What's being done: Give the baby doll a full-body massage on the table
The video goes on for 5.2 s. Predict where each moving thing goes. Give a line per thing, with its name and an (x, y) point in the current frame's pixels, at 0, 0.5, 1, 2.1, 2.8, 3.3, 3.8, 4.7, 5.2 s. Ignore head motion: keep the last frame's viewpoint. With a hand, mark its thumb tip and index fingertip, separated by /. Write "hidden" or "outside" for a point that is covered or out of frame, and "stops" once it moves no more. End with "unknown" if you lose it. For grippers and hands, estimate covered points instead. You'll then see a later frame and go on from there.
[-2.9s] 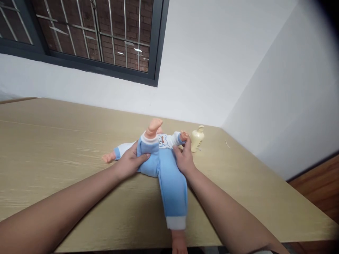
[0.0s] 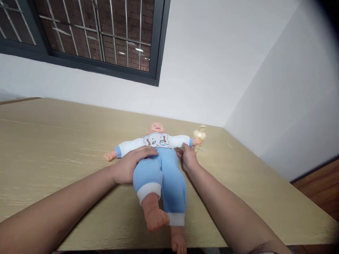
left hand: (150, 177)/(160, 154) (155, 159)/(157, 150) (151, 165)/(157, 151) (154, 164)/(158, 154) (149, 178)/(161, 157) (153, 161)/(158, 150) (151, 168)/(158, 155) (154, 157)/(159, 150) (147, 175)/(159, 159)
right hand: (183, 143)/(186, 141) (165, 155)/(169, 138) (174, 146)/(182, 134) (165, 156)/(167, 140) (188, 142)/(184, 141) (167, 154)/(169, 139) (185, 140)/(186, 136) (166, 153)/(166, 140) (182, 141)/(183, 139)

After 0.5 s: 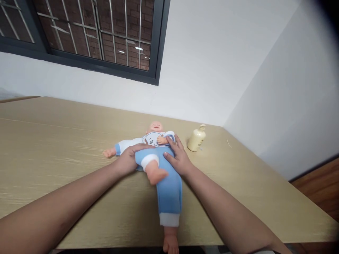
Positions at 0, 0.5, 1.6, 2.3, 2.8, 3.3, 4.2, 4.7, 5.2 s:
left hand: (154, 158)/(155, 149) (150, 164)/(155, 150) (153, 163)/(157, 153) (147, 176)/(159, 156) (152, 160)/(157, 149) (149, 167)/(157, 154) (153, 156)/(157, 149) (146, 174)/(158, 158) (141, 174)/(155, 159)
right hand: (164, 154)/(168, 137) (173, 145)/(181, 133) (164, 155)/(166, 139) (187, 141)/(183, 140) (166, 153)/(168, 138) (184, 139)/(185, 135) (165, 152)/(165, 140) (182, 140)/(183, 138) (172, 150)/(167, 151)

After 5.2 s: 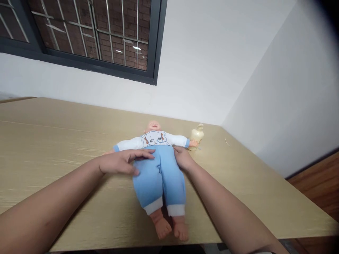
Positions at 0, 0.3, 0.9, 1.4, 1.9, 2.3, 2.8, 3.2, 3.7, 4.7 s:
baby doll in blue and white outfit: (157, 157) (151, 157) (147, 157) (150, 155) (149, 156) (149, 156) (149, 155) (149, 154) (148, 156) (151, 153)
left hand: (140, 174)/(154, 159) (141, 145)/(135, 154) (140, 145)/(131, 139) (145, 148)/(146, 140) (145, 149)/(144, 138) (143, 147)/(135, 138) (145, 149)/(149, 142) (144, 149)/(145, 140) (143, 147)/(136, 140) (147, 150)/(145, 139)
right hand: (170, 150)/(166, 151) (167, 157)/(161, 153) (154, 190)/(138, 172) (157, 159)/(157, 148) (158, 168)/(151, 155) (154, 198)/(132, 185) (159, 160)/(153, 151) (157, 165)/(151, 155) (143, 196)/(128, 190) (163, 160)/(157, 150)

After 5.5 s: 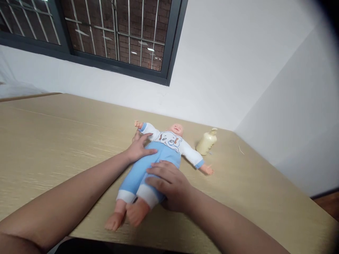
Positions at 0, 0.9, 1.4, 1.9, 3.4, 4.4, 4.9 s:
left hand: (156, 151)/(151, 135) (157, 153)/(153, 138) (157, 153)/(154, 137) (158, 153)/(160, 140) (157, 154)/(154, 139) (158, 154)/(162, 141) (156, 151)/(152, 138)
right hand: (157, 194)/(146, 182) (163, 183)/(155, 169) (159, 187)/(153, 175) (170, 165)/(163, 155) (164, 185)/(154, 176) (171, 165)/(167, 155) (167, 191)/(152, 178)

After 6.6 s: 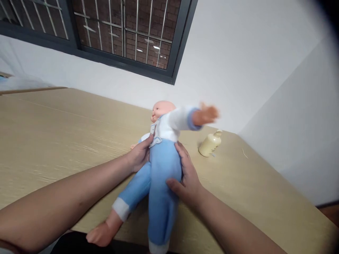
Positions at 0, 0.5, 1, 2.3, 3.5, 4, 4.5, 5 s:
baby doll in blue and white outfit: (164, 157) (153, 150) (160, 152) (165, 160) (166, 172) (167, 174) stops
right hand: (165, 181)/(176, 145) (180, 153)/(164, 157) (178, 155)/(168, 149) (175, 156)/(175, 150) (174, 159)/(175, 165) (174, 159)/(172, 159) (174, 160)/(173, 162) (174, 154)/(176, 164)

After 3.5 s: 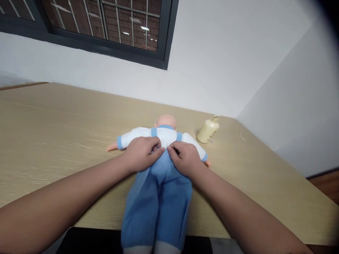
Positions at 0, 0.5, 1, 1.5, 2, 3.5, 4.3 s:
left hand: (163, 148)/(157, 151) (163, 151)/(165, 146) (164, 148)/(164, 149) (163, 146)/(164, 148) (162, 147)/(166, 140) (168, 146)/(168, 139) (165, 144)/(165, 135)
right hand: (170, 148)/(172, 154) (170, 149)/(168, 148) (170, 150)/(169, 151) (170, 143)/(173, 154) (169, 148)/(167, 139) (169, 144)/(167, 141) (169, 143)/(169, 137)

